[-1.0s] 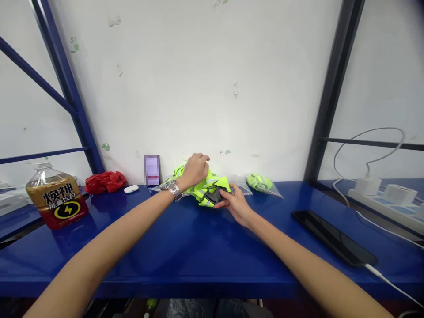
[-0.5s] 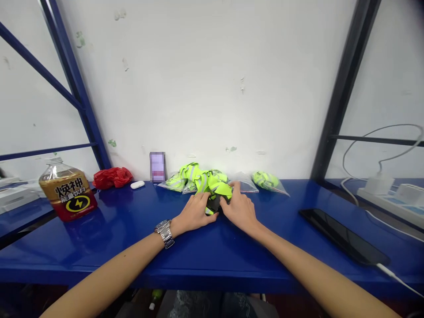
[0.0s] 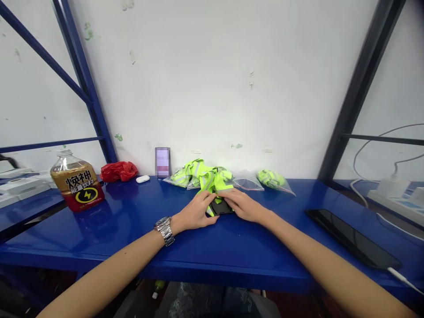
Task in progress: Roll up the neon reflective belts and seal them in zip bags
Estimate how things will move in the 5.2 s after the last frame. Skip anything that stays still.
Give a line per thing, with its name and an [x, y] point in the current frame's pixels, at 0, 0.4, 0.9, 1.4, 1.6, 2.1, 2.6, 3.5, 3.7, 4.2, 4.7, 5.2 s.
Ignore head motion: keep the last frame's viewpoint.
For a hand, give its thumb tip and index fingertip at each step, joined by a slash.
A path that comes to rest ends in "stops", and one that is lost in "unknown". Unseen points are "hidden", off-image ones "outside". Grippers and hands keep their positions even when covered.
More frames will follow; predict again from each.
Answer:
neon reflective belt with black buckle: [212, 185] [212, 184] [211, 183] [209, 182] [209, 182] [211, 182] [210, 184] [211, 185] [212, 184] [211, 182] [217, 179] [218, 177]
left hand: [217, 217]/[219, 197] [216, 215]/[219, 194] [215, 211]/[216, 189] [216, 214]/[218, 191] [214, 214]/[216, 190] [203, 207]/[200, 184] [210, 215]/[209, 189] [217, 217]/[219, 192] [222, 224]/[225, 213] [219, 188]/[223, 187] [216, 166]/[216, 172] [212, 171]/[214, 172]
right hand: [226, 200]/[214, 195] [237, 188]/[230, 186] [225, 205]/[220, 193] [224, 210]/[220, 203] [225, 212]/[219, 198] [231, 207]/[228, 186] [228, 210]/[224, 185] [228, 213]/[218, 187] [228, 208]/[225, 183] [225, 208]/[222, 187] [221, 209]/[210, 205] [226, 173]/[216, 174]

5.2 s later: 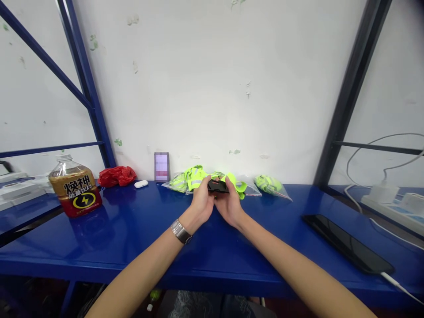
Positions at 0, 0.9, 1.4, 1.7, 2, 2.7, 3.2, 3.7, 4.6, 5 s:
neon reflective belt with black buckle: [216, 183] [216, 185] [214, 188] [212, 195] [212, 196] [214, 199] [213, 201] [210, 199] [204, 204] [203, 202]
left hand: [211, 177]/[212, 178] [213, 182]/[206, 181] [202, 196]/[203, 190] [202, 210]/[207, 202] [217, 221]/[216, 215] [220, 232]/[217, 221] [217, 235]/[217, 219] [227, 228]/[233, 211] [216, 233]/[218, 215] [211, 225]/[212, 222]
right hand: [224, 179]/[215, 180] [222, 181]/[227, 181] [224, 195]/[220, 195] [227, 212]/[220, 208] [228, 217]/[224, 216] [208, 222]/[216, 222] [215, 218]/[220, 222] unknown

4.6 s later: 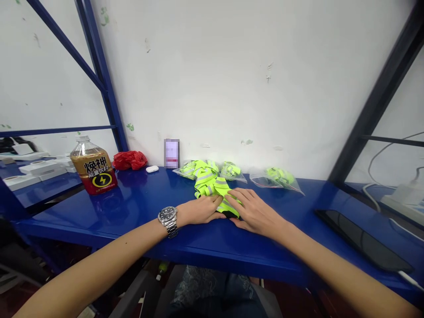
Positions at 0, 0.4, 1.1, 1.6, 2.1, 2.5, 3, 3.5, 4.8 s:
neon reflective belt with black buckle: [215, 190] [215, 188] [216, 192] [212, 194] [212, 194] [215, 195] [213, 190] [220, 196] [223, 193]
left hand: [226, 217]/[229, 201] [221, 210]/[222, 207] [212, 199]/[214, 201] [210, 198]/[209, 198] [211, 200]/[211, 201] [218, 215]/[213, 203] [215, 204]/[213, 201] [217, 207]/[222, 202] [213, 202]/[225, 196]
right hand: [233, 216]/[229, 203] [228, 211]/[223, 208] [222, 193]/[223, 198] [220, 191]/[221, 196] [223, 198]/[219, 199] [228, 215]/[220, 199] [223, 204]/[220, 199] [229, 208]/[233, 212] [228, 212]/[224, 197]

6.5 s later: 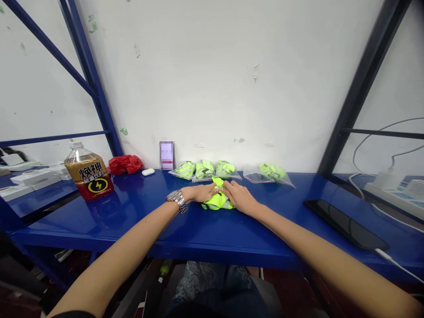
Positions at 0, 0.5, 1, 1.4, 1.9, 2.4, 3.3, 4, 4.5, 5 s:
neon reflective belt with black buckle: [218, 196] [218, 195] [216, 195] [218, 194] [215, 194] [218, 196] [216, 192] [219, 192] [226, 185] [228, 184]
left hand: [220, 191]/[217, 192] [217, 193]/[219, 187] [218, 213]/[220, 190] [211, 206]/[218, 189] [215, 205]/[214, 198] [220, 197]/[202, 198] [208, 171]/[209, 177] [218, 203]/[218, 184] [226, 194]/[220, 177] [233, 198]/[228, 173]
right hand: [223, 190]/[223, 189] [218, 205]/[222, 191] [219, 202]/[221, 191] [219, 210]/[219, 191] [220, 204]/[218, 193] [220, 187]/[226, 198] [216, 180]/[217, 187] [221, 177]/[217, 184] [233, 166]/[225, 172] [232, 170]/[224, 167]

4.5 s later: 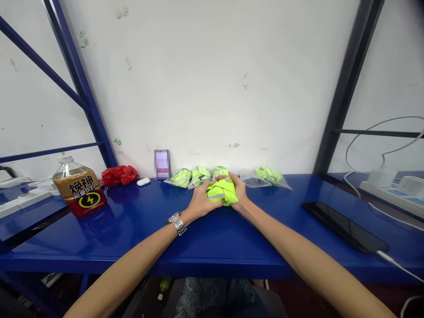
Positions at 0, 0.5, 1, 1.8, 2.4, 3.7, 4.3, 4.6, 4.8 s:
neon reflective belt with black buckle: [223, 192] [225, 191] [220, 189] [223, 184] [224, 190] [266, 167] [256, 173] [256, 175] [254, 176]
clear zip bag: [252, 178] [252, 178] [252, 178] [252, 178] [252, 178] [258, 191] [219, 196] [221, 199] [217, 198]
left hand: [223, 201]/[217, 184] [231, 205]/[224, 180] [221, 201]/[219, 178] [222, 198]/[214, 172] [221, 200]/[218, 175] [251, 203]/[253, 198] [229, 196]/[228, 180] [226, 214]/[237, 183] [226, 214]/[232, 181]
right hand: [228, 172]/[221, 179] [228, 177]/[220, 174] [220, 176]/[217, 179] [219, 181]/[220, 175] [219, 185]/[223, 179] [266, 164]/[273, 160] [254, 171]/[259, 165] [255, 173]/[258, 166] [253, 174]/[255, 167]

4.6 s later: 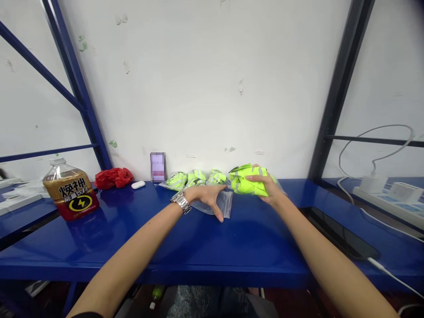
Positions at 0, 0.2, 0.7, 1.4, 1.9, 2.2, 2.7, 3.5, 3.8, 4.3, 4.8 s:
neon reflective belt with black buckle: [249, 180] [247, 181] [237, 189] [233, 192] [232, 193] [233, 191] [233, 191] [229, 194] [222, 192] [226, 190] [223, 195]
clear zip bag: [215, 204] [210, 202] [201, 188] [200, 190] [199, 188] [198, 193] [199, 193] [198, 197] [195, 196] [199, 201] [201, 197]
left hand: [220, 219]/[232, 188] [219, 220]/[226, 186] [221, 202]/[215, 169] [222, 207]/[219, 176] [212, 192]/[210, 197] [217, 196]/[216, 202] [219, 194]/[220, 197] [223, 199]/[217, 203] [212, 197]/[209, 200] [222, 203]/[219, 208] [215, 217]/[214, 183]
right hand: [248, 178]/[251, 172] [246, 179]/[249, 172] [236, 187]/[237, 178] [232, 190]/[233, 181] [231, 192]/[233, 182] [227, 191]/[232, 182] [227, 184]/[230, 181] [225, 185]/[229, 185] [217, 195]/[225, 183] [220, 193]/[228, 187] [221, 199]/[226, 186]

